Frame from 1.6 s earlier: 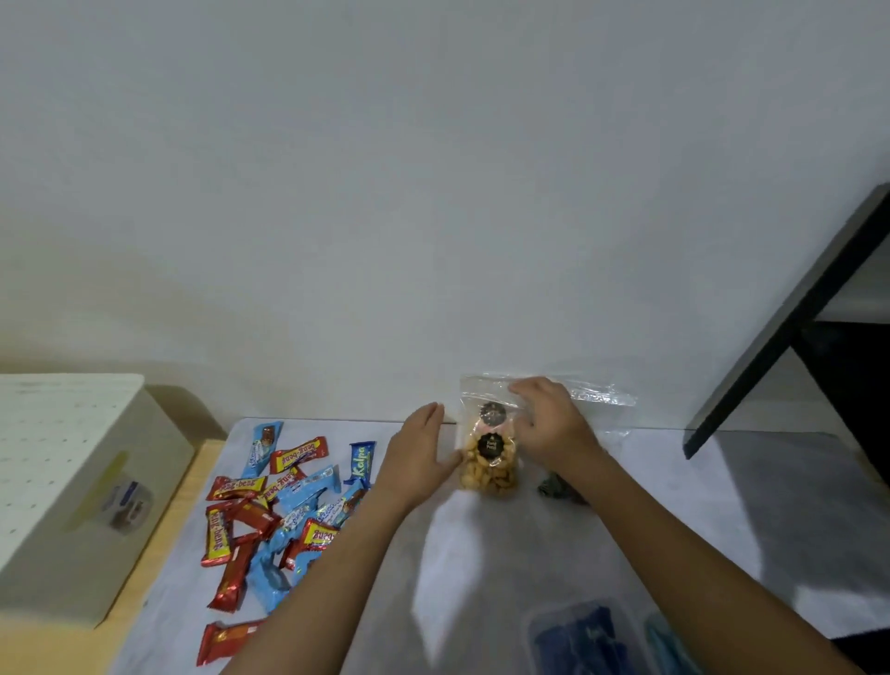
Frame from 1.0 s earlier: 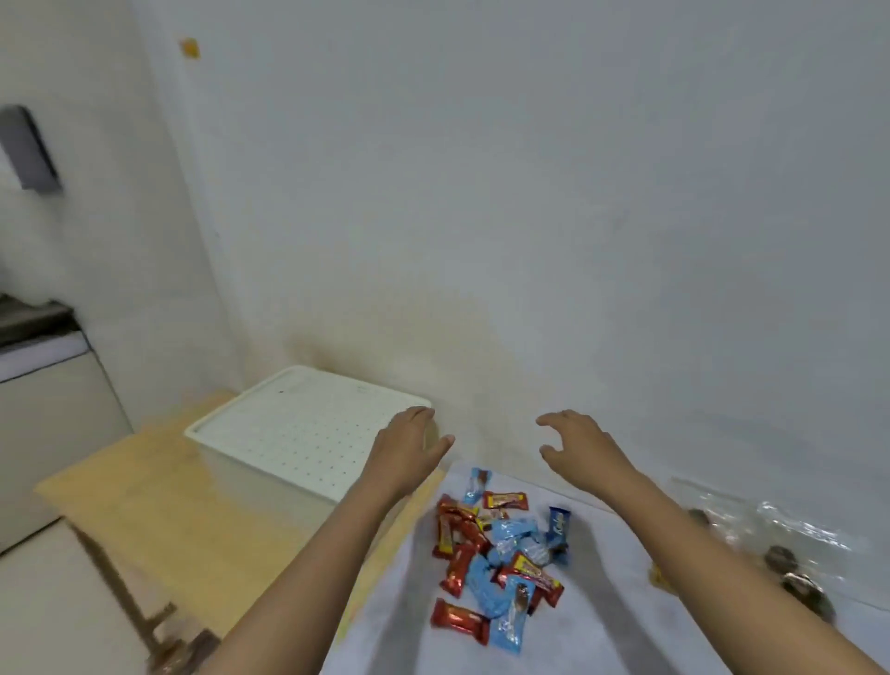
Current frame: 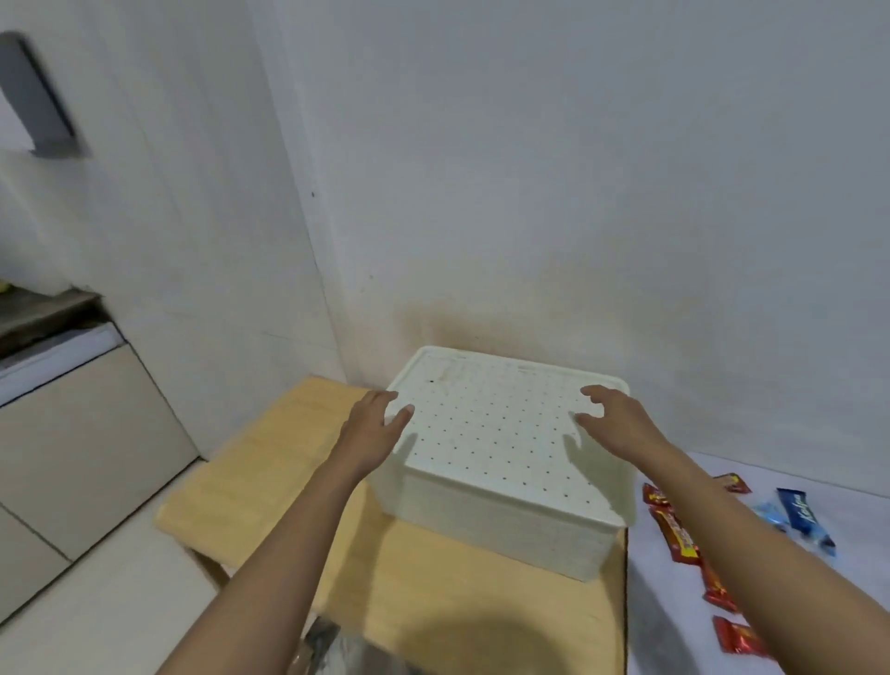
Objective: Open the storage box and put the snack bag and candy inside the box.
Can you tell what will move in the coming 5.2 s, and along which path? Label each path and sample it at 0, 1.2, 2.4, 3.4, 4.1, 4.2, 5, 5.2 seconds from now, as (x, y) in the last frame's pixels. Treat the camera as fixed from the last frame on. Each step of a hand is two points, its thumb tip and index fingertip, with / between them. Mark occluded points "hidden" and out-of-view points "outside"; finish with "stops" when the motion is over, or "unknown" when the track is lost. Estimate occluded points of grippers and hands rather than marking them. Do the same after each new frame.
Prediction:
white perforated box lid: (506, 430) (483, 391) (284, 527) (304, 517) (262, 490) stops
left hand: (410, 405)/(398, 393) (378, 387)/(360, 361) (170, 559)/(129, 552) (196, 535)/(148, 522) (401, 384)/(394, 364) (505, 399)/(496, 374) outside outside
right hand: (575, 415)/(581, 390) (553, 392)/(587, 368) (321, 483)/(352, 447) (328, 488)/(355, 452) (522, 406)/(532, 378) (653, 438)/(661, 406) outside outside

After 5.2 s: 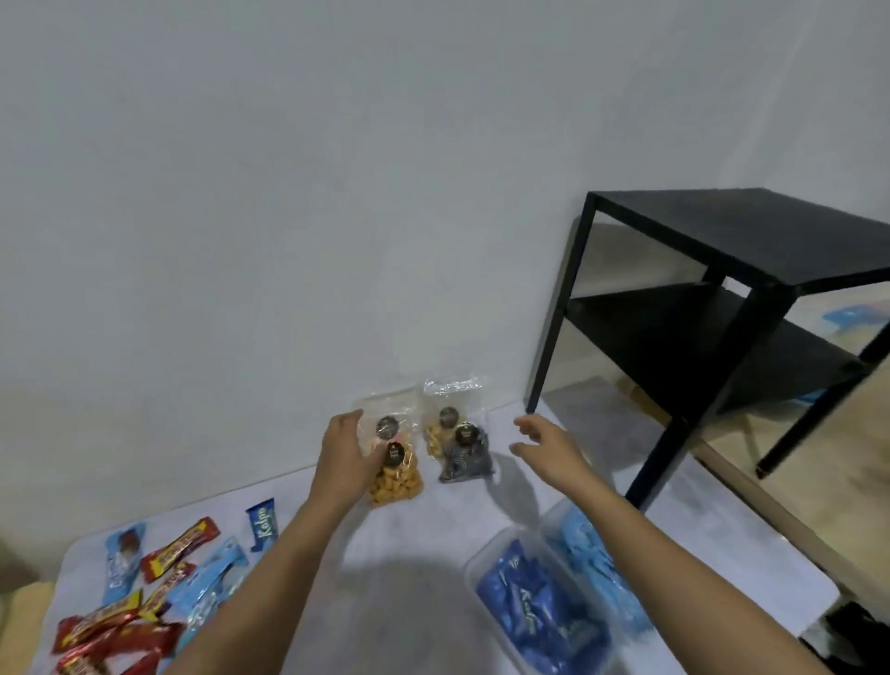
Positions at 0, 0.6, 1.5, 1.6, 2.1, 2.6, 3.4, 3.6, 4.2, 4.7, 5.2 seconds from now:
clear bag of orange snacks: (396, 470) (396, 472) (155, 512) (5, 537) outside outside outside outside stops
clear bag of dark snacks: (466, 454) (463, 456) (315, 446) (235, 462) outside outside outside outside outside stops
left hand: (386, 442)/(359, 410) (381, 428)/(361, 424) (119, 431)/(116, 425) outside outside outside outside outside (184, 444)/(188, 427) (367, 424)/(357, 396) (368, 414)/(357, 396)
right hand: (512, 447)/(514, 423) (486, 398)/(488, 374) (270, 365)/(268, 365) (193, 361)/(184, 354) outside outside outside outside (291, 438)/(290, 415) (472, 394)/(465, 379) (466, 380)/(460, 371)

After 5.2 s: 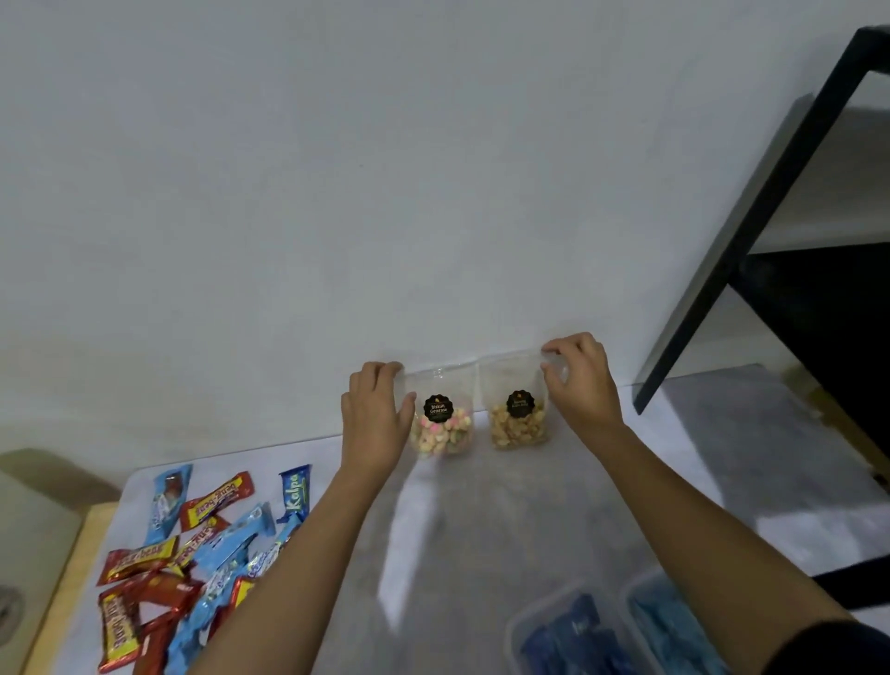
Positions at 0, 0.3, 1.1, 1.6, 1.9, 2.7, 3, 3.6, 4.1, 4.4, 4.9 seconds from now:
clear bag of pastel snacks: (441, 422) (442, 424) (408, 430) outside outside outside outside outside outside stops
clear bag of tan snacks: (517, 416) (518, 418) (536, 414) (112, 428) outside outside outside outside outside stops
left hand: (409, 394)/(399, 368) (406, 388)/(404, 373) (381, 386)/(392, 389) outside outside outside outside outside outside outside outside/(461, 662)
right hand: (550, 362)/(544, 348) (543, 364)/(551, 356) (539, 377)/(534, 381) (4, 298)/outside outside outside outside outside outside (5, 514)/(56, 454) outside/(754, 671)

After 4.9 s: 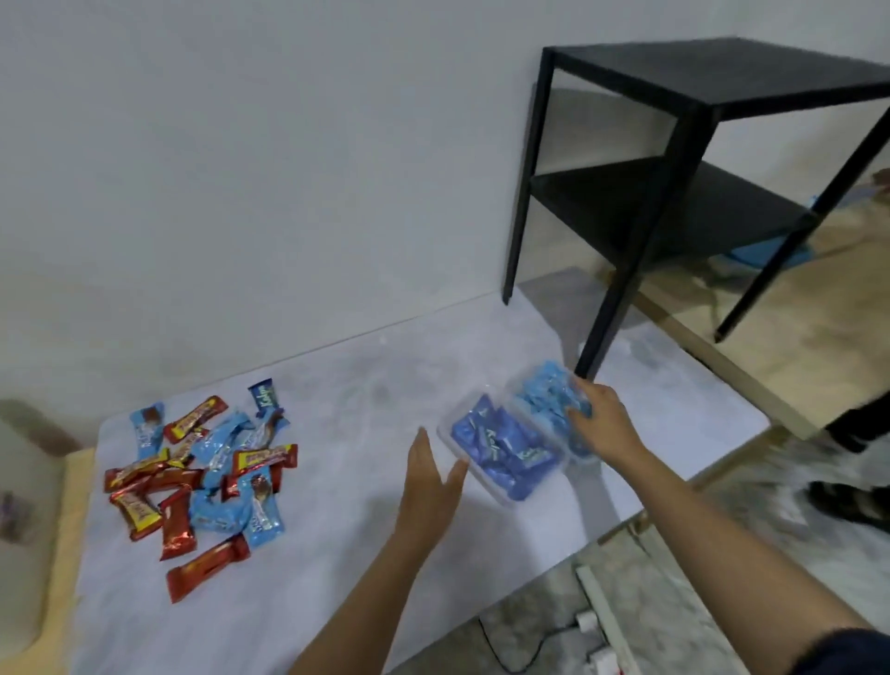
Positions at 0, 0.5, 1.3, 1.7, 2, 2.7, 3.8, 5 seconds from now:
clear tub of dark blue candy: (501, 445) (488, 450) (448, 444) (470, 477) (474, 481) (146, 422) outside outside
clear tub of light blue candy: (553, 399) (557, 416) (485, 380) (464, 420) (462, 420) (85, 348) outside outside
left hand: (461, 453)/(417, 424) (470, 462)/(447, 429) (426, 446)/(407, 420) (427, 418)/(416, 403) (436, 423)/(416, 398) outside outside outside
right hand: (565, 411)/(569, 382) (605, 419)/(601, 400) (544, 381)/(530, 361) (506, 418)/(497, 391) (498, 404)/(497, 378) (83, 353)/(81, 288) outside outside

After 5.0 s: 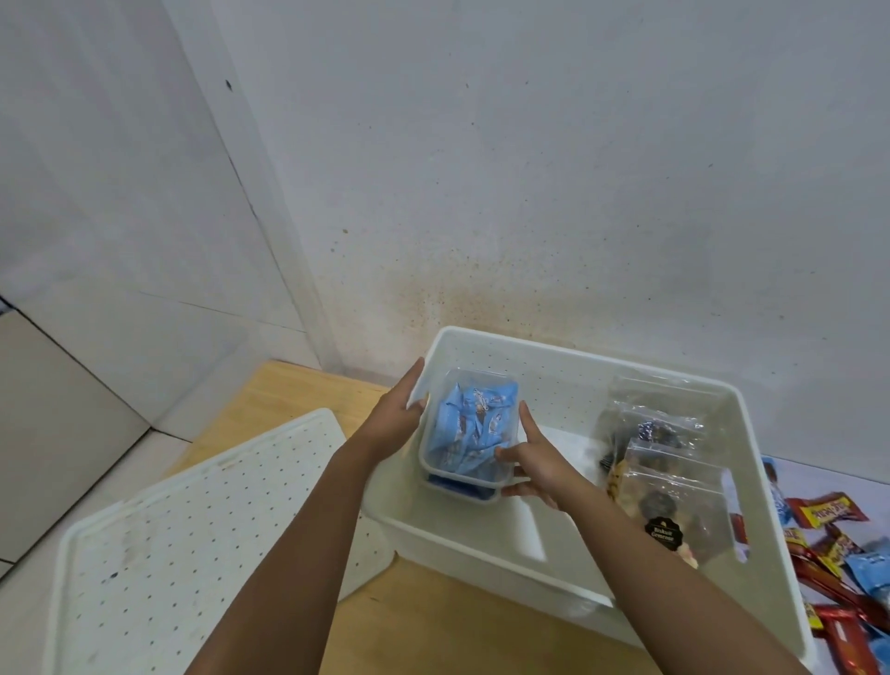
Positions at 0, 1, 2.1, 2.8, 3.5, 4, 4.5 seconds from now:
clear tub of dark blue candy: (460, 486) (435, 460) stops
handful of mostly red candy bars: (827, 571) (827, 571) (804, 507) (825, 520) (694, 412) (548, 452) (569, 532)
handful of blue and red candy bars: outside outside outside outside (801, 423) (621, 457) (576, 485)
left hand: (433, 395)/(430, 354) (837, 411)/(836, 371) (887, 555)/(831, 486) outside/(889, 522) (834, 459)/(780, 386) (630, 465)/(577, 436) (707, 420)/(679, 417)
right hand: (498, 456)/(518, 401) outside outside outside (845, 445)/(877, 395) (621, 466)/(635, 409) (814, 481)/(799, 441)

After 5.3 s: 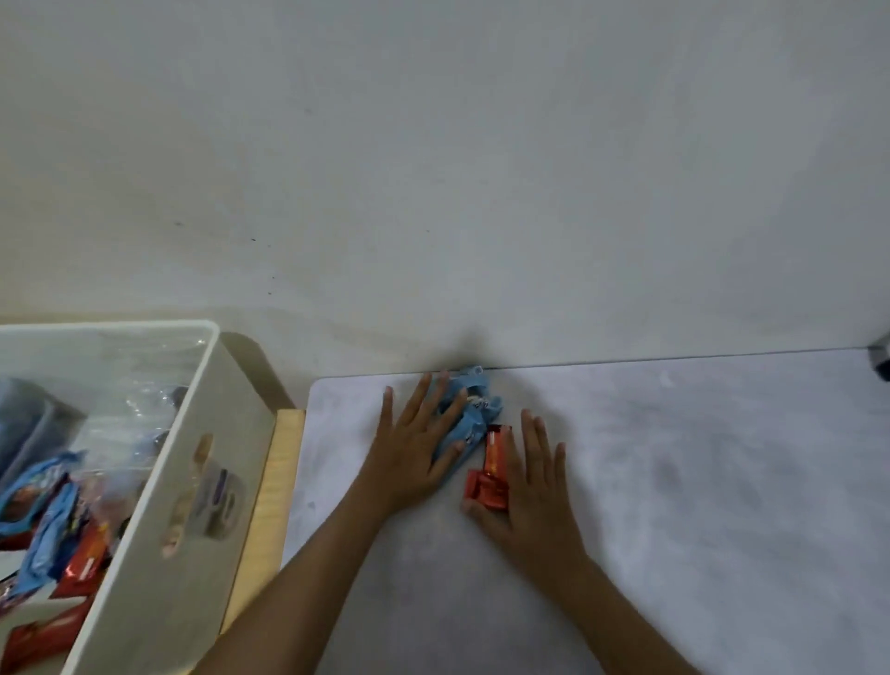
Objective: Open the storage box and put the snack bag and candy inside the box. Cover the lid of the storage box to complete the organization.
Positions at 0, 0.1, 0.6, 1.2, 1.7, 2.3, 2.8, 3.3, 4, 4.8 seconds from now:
handful of light blue candy bars: (469, 411) (468, 402) (454, 413) (451, 477) (68, 381) outside outside outside hidden hidden
pair of red candy bars: (491, 470) (491, 448) (487, 440) (503, 487) (237, 369) (30, 432) (52, 560) (52, 560) hidden hidden
left hand: (460, 437)/(461, 390) (464, 417)/(463, 372) (453, 424)/(445, 390) (457, 505)/(435, 437) outside outside outside outside outside unknown
right hand: (464, 495)/(503, 422) (466, 458)/(501, 389) (466, 439)/(471, 407) (490, 497)/(475, 469) (171, 385)/(123, 289) outside outside outside outside outside

